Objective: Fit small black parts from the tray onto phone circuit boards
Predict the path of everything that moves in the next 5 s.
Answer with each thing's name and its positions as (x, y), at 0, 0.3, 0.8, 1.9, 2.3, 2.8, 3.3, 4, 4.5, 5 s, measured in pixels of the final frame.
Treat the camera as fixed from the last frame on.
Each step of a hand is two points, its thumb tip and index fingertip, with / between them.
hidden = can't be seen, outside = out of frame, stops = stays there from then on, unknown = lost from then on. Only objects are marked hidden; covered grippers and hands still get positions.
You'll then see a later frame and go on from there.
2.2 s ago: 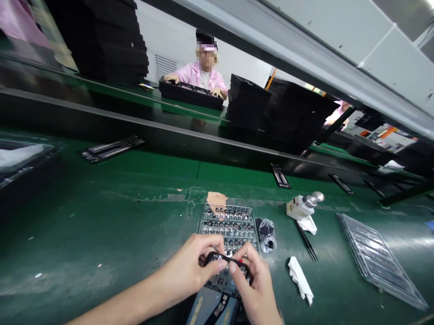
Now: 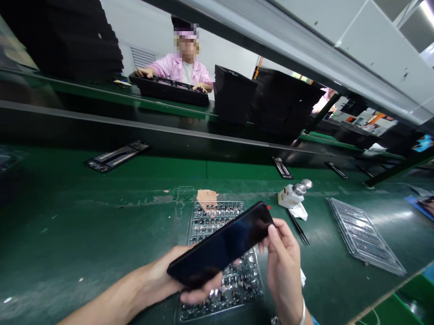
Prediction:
black phone with exposed circuit board: (220, 246) (206, 201) (195, 160) (182, 166) stops
small black camera module: hidden hidden (234, 243) (222, 248) (220, 252) (221, 254) (221, 250) (217, 248) (218, 247) (220, 251)
left hand: (214, 244)/(225, 277) (198, 195)/(201, 190) (194, 177)/(197, 164) (222, 244)/(216, 256) (223, 250)/(218, 261) (224, 252)/(220, 261) (223, 249)/(219, 258) (220, 244)/(215, 255) (221, 247)/(216, 255) (221, 249)/(218, 259)
right hand: (265, 228)/(264, 223) (238, 238)/(235, 235) (239, 245)/(236, 245) (232, 247)/(229, 251) (271, 233)/(272, 236) (266, 239)/(262, 238) (233, 252)/(234, 256) (233, 263)/(216, 254) (238, 253)/(230, 245) (224, 253)/(224, 253)

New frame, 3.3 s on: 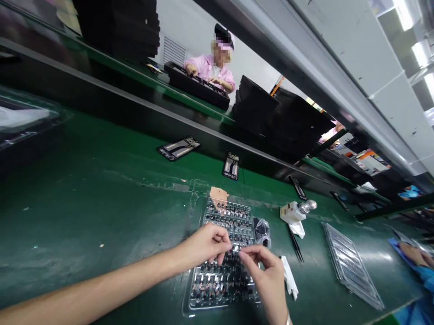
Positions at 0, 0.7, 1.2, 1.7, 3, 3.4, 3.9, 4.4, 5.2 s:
black phone with exposed circuit board: (178, 148) (178, 148) (178, 148) (178, 148) (178, 148) (178, 148) (178, 148) (211, 143) (268, 262)
white wiping cloth: (290, 277) (290, 277) (290, 277) (290, 277) (246, 250) (286, 266) (291, 274) stops
small black camera module: (233, 247) (230, 245) (232, 244) (232, 248) (232, 249) (231, 250) (224, 202) (208, 172) (229, 224)
left hand: (236, 246)/(229, 254) (235, 241)/(228, 250) (235, 244)/(228, 251) (236, 246)/(230, 254) (235, 250)/(228, 257) (235, 250)/(229, 258) (227, 199)/(221, 211) (208, 170)/(207, 177) (235, 222)/(227, 231)
right hand: (243, 251)/(242, 256) (240, 262)/(231, 250) (247, 254)/(243, 244) (236, 251)/(235, 251) (252, 264)/(242, 249) (285, 262)/(287, 252) (212, 169)/(215, 168) (222, 155)/(224, 152) (270, 242)/(265, 221)

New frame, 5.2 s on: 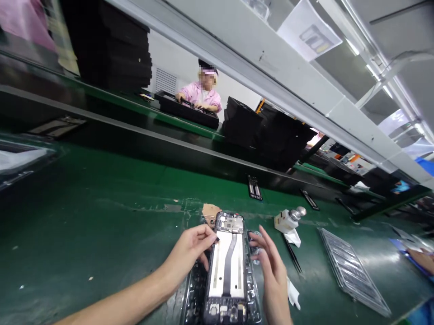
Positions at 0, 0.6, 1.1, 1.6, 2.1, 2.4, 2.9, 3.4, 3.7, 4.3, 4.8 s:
black phone with exposed circuit board: (228, 266) (228, 282) (226, 280) (225, 289) (228, 281) (225, 286) (226, 284) (222, 286) (219, 272) (222, 260) (220, 257)
small black camera module: (217, 239) (224, 253) hidden hidden hidden hidden hidden hidden hidden hidden hidden
left hand: (222, 237)/(216, 247) (217, 250)/(224, 255) (215, 277)/(222, 272) (221, 270)/(223, 264) (224, 264)/(225, 254) (224, 264)/(224, 259) (225, 264)/(224, 265) (224, 268)/(218, 270) (224, 261)/(225, 243) (217, 247)/(246, 282) (210, 247)/(239, 296)
right hand: (257, 252)/(253, 232) (236, 262)/(233, 249) (234, 263)/(231, 252) (235, 265)/(236, 252) (236, 258)/(232, 257) (229, 259)/(233, 261) (230, 262)/(235, 268) (226, 268)/(235, 276) (238, 256)/(242, 267) (246, 256)/(241, 259) (241, 261)/(237, 268)

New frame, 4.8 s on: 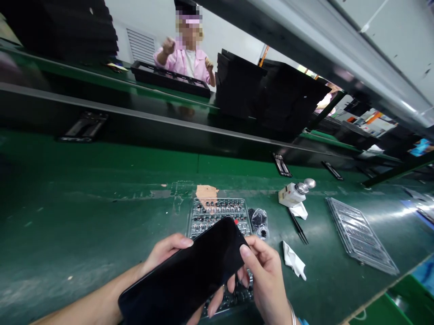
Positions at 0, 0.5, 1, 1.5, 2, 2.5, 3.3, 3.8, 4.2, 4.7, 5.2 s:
black phone with exposed circuit board: (186, 275) (222, 243) (189, 151) (209, 144) stops
small black camera module: hidden hidden hidden (235, 260) (222, 244) (222, 248) (223, 251) (222, 252) (224, 249) (223, 246) (224, 244)
left hand: (198, 238)/(236, 291) (210, 234)/(220, 225) (183, 156)/(175, 148) (216, 224)/(219, 224) (224, 238)/(212, 257) (225, 243)/(220, 258) (227, 249)/(218, 262) (224, 253)/(215, 262) (228, 249)/(221, 260) (224, 245)/(219, 256) (225, 239)/(219, 252)
right hand: (240, 247)/(236, 254) (263, 226)/(265, 210) (246, 246)/(240, 249) (240, 258)/(238, 263) (232, 248)/(234, 255) (254, 237)/(256, 239) (269, 243)/(264, 234) (265, 242)/(261, 245) (247, 246)/(245, 248) (227, 251)/(223, 253) (234, 258)/(225, 247)

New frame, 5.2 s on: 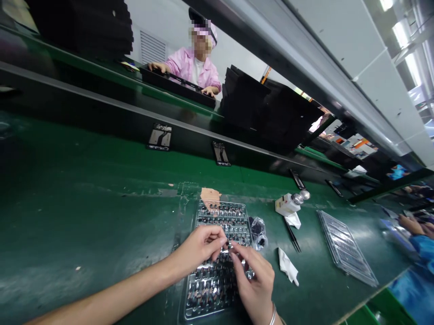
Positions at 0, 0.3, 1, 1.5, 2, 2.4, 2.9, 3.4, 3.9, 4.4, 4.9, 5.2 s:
black phone with exposed circuit board: (160, 136) (160, 136) (160, 136) (162, 131) (173, 163) (240, 267) (256, 269) (244, 276) (240, 277) (236, 278) (230, 284) (226, 287)
small black camera module: (229, 245) (227, 243) (143, 159) (148, 158) (186, 202) (238, 262) (240, 257) (235, 244) hidden hidden hidden hidden
left hand: (230, 239)/(224, 251) (231, 239)/(224, 251) (147, 160)/(152, 163) (145, 157)/(152, 163) (170, 158)/(174, 165) (240, 248)/(234, 261) (237, 254)/(239, 265) (222, 242)/(234, 247) (221, 261)/(232, 258) (235, 261)/(233, 249) (234, 254)/(230, 258) (235, 255)/(228, 259)
right hand: (236, 259)/(231, 246) (240, 254)/(236, 244) (186, 171)/(191, 164) (169, 146)/(176, 142) (196, 182)/(201, 170) (254, 231)/(246, 227) (257, 248)/(246, 236) (244, 253)/(234, 240) (241, 251)/(230, 241) (241, 250)/(238, 255) (235, 253)/(241, 266) (232, 256)/(238, 269)

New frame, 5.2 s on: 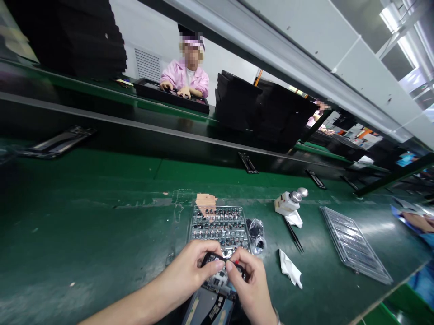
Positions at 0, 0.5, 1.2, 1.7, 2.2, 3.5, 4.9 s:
black phone with exposed circuit board: (213, 296) (232, 262) (225, 264) (233, 241) (195, 168) (199, 168) (199, 168)
left hand: (228, 261)/(222, 266) (222, 293)/(239, 241) (212, 253)/(246, 296) (216, 233)/(223, 228) (185, 169)/(183, 160) (224, 249)/(217, 264) (228, 257)/(224, 270)
right hand: (226, 262)/(233, 276) (260, 242)/(253, 247) (246, 260)/(245, 267) (258, 234)/(261, 218) (233, 253)/(229, 252) (234, 251)/(231, 256) (260, 250)/(259, 250)

